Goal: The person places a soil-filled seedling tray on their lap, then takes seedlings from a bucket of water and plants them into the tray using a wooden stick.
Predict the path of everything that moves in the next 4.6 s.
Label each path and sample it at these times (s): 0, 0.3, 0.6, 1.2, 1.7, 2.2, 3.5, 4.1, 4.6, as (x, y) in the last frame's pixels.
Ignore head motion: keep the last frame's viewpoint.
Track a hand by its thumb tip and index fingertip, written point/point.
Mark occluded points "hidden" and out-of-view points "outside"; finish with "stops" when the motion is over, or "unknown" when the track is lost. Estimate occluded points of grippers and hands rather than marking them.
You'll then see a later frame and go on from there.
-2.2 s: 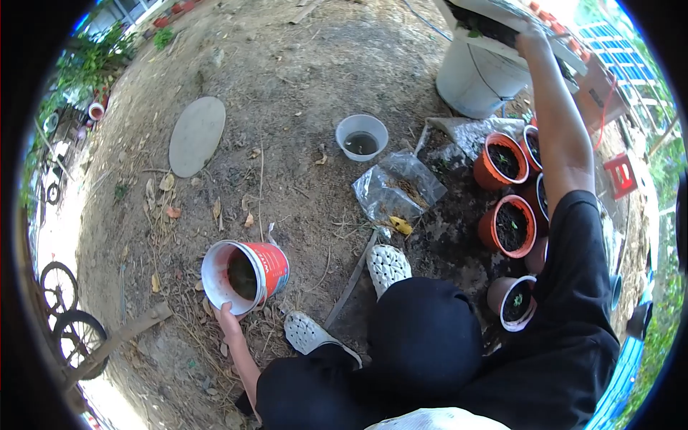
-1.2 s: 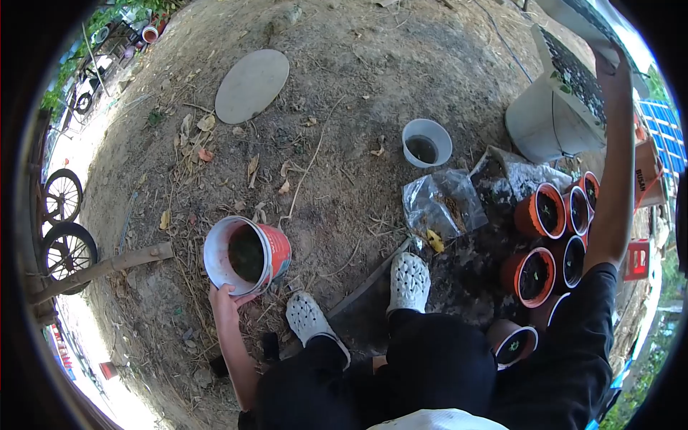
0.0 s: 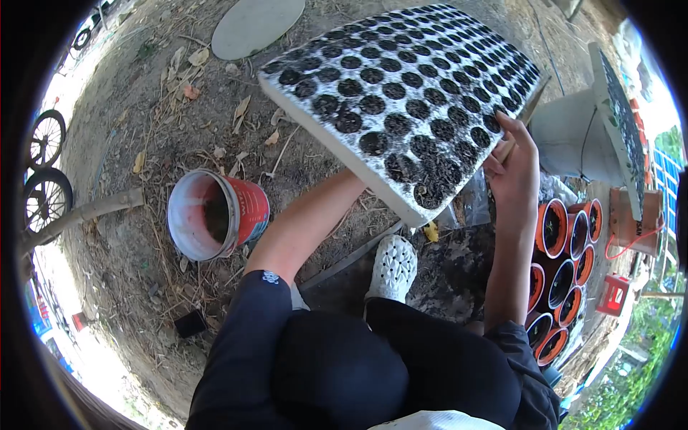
white soil-filled seedling tray: (414, 91) (419, 113) (369, 133) (368, 168) (335, 191) (320, 198) (316, 206) stops
small translucent plastic tub: (362, 150) (339, 159) (306, 191) (292, 190) hidden hidden hidden hidden hidden
wooden stick: (529, 107) (511, 148) (487, 148) (449, 149) (411, 180) (396, 176) (429, 163) (396, 210) (413, 209)
left hand: (406, 125)/(406, 119) (324, 159)/(321, 163) (294, 192)/(291, 199) (267, 227)/(278, 218) (254, 222)/(278, 211) (259, 232)/(266, 221) (196, 274)/(190, 268) (224, 197)/(223, 183) (217, 203)/(218, 201)
right hand: (503, 116)/(496, 122) (481, 149)/(483, 160) (434, 164)/(428, 170) (432, 188)/(425, 171) (400, 205)/(395, 177) (385, 203)/(383, 180) (427, 180)/(419, 175) (396, 199)/(392, 180) (403, 210)/(402, 194)

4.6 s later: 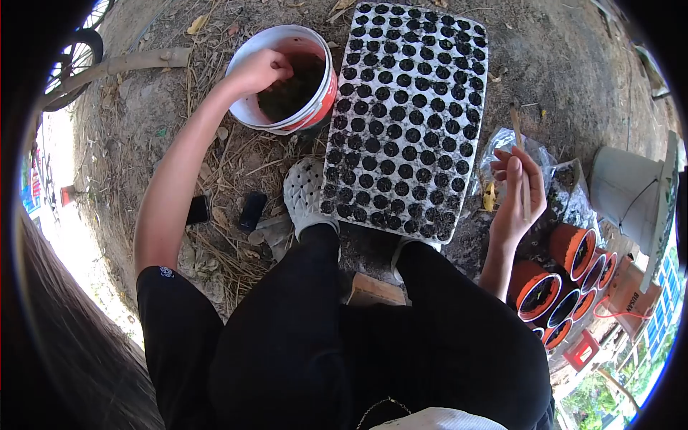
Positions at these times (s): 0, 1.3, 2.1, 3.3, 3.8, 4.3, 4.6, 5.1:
wooden stick: (522, 163) (516, 32) (377, 37) (443, 70) (518, 133) (521, 162) (515, 140) (485, 126)
green leafy seedling: hidden (295, 59) (295, 36) (399, 33) (478, 83) (492, 141) (490, 132) (477, 128)
left hand: (287, 76)/(288, 76) (280, 44)/(287, 52) (283, 21)/(291, 28) (276, 83)/(279, 75) (292, 93)/(296, 78) stops

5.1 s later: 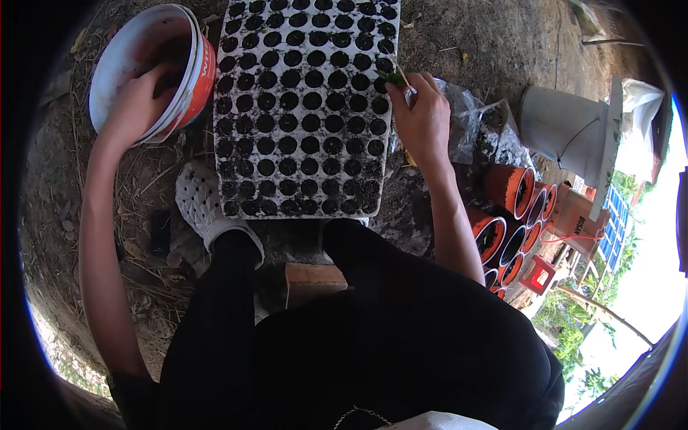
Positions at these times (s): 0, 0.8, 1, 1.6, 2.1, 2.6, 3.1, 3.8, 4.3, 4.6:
wooden stick: (402, 75) (400, 76) (402, 74) (395, 81) (421, 81) (423, 87) (422, 86) (424, 75) (448, 76) (498, 69)
left hand: (169, 88)/(174, 66) (166, 83)/(170, 62) (166, 83)/(168, 60) (169, 82)/(169, 63) (159, 47)/(154, 40) (380, 80)/(387, 71) (393, 88)/(385, 77) (374, 67)/(367, 64) (381, 77)/(372, 70) (359, 85)/(357, 78)
right hand: (391, 86)/(400, 86) (385, 89)/(392, 83) (388, 89)/(397, 83) (384, 90)/(396, 77) (397, 85)/(398, 84) (403, 90)/(404, 89) (400, 89)/(402, 89) (411, 77)/(408, 76) (426, 78)/(429, 76) (477, 71)/(461, 67)

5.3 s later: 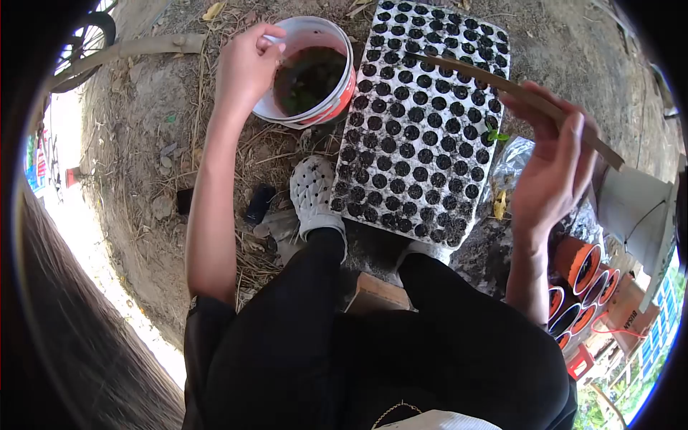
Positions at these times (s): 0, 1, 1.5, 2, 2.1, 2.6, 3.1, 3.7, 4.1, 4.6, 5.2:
wooden stick: (518, 95) (318, 94) (310, 27) (397, 22) (406, 28) (481, 58) (461, 106) (432, 101) (501, 123) (563, 178) (522, 179)
green leafy seedling: hidden hidden hidden hidden hidden hidden hidden (444, 63) (452, 55) (464, 130) (480, 154)
left hand: (279, 43)/(279, 31) (262, 37)/(266, 25) (276, 49)/(286, 39) (283, 76)/(289, 75) (282, 79)/(288, 78) (310, 54)/(311, 54) (319, 76)/(317, 77) (453, 53)/(450, 54) (437, 52)/(442, 48) (458, 127)/(459, 128) (472, 153)/(477, 149)
right hand: (575, 118)/(560, 95) (320, 98)/(322, 92) (291, 46)/(295, 43) (390, 15)/(389, 13) (401, 21)/(400, 17) (508, 31)/(478, 40) (461, 51)/(441, 69) (431, 46)/(405, 43) (467, 48)/(460, 70) (577, 154)/(571, 140) (494, 156)/(490, 152)

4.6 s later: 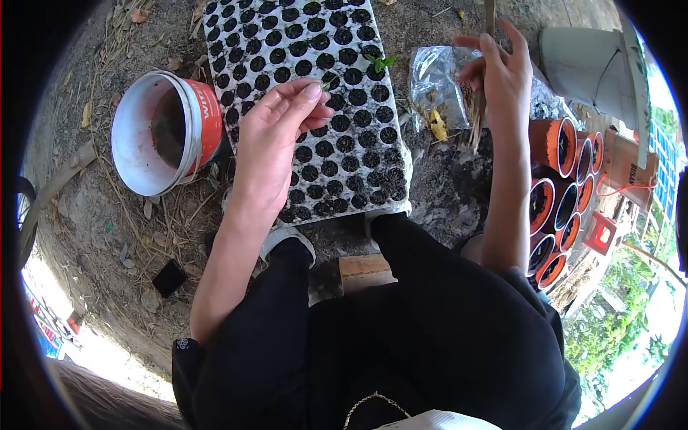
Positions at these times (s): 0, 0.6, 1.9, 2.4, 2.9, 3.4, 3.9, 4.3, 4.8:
wooden stick: (484, 70) (428, 98) (426, 105) (415, 112) (412, 117) (418, 116) (457, 108) (458, 114) (460, 116)
green leafy seedling: (325, 86) (357, 100) (372, 121) (375, 120) (358, 108) (363, 115) hidden hidden hidden
left hand: (312, 89)/(320, 87) (345, 106)/(355, 96) (358, 119)/(359, 116) (355, 116)/(354, 111) (361, 120)/(356, 113) (360, 119)/(360, 114) (342, 85)/(336, 83) (343, 78)/(332, 77) (347, 79)/(332, 80)
right hand: (487, 35)/(472, 22) (377, 93)/(375, 88) (379, 103)/(367, 106) (382, 101)/(363, 105) (378, 100)/(358, 99) (380, 101)/(366, 105) (463, 63)/(441, 60) (459, 69)/(448, 73) (463, 73)/(445, 68)

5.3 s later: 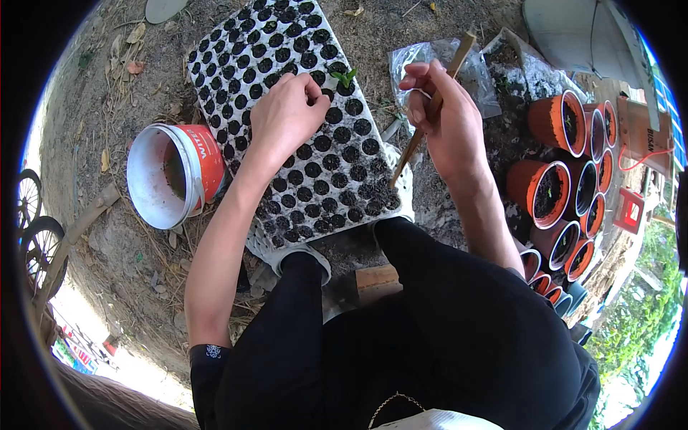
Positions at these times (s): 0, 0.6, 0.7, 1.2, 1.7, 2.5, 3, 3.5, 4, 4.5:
wooden stick: (433, 107) (437, 88) (431, 90) (410, 81) (360, 85) (281, 104) (244, 64) (279, 241) (338, 10) (369, 64)
left hand: (322, 99)/(310, 101) (328, 107)/(315, 87) (331, 110)/(317, 87) (132, 128)/(130, 123) (196, 158)/(197, 152) (393, 162)/(326, 68) (388, 186)/(318, 53) (212, 123)/(98, 51) (177, 180)/(179, 166) (191, 186)/(194, 173)
right hand: (431, 66)/(408, 72) (408, 72)/(411, 77) (397, 75)/(403, 74) (420, 62)/(420, 62) (410, 55)/(397, 58) (330, 27)/(257, 40) (304, 69)/(219, 93) (243, 186)/(247, 157) (365, 58)/(329, 40) (359, 51)/(321, 62)

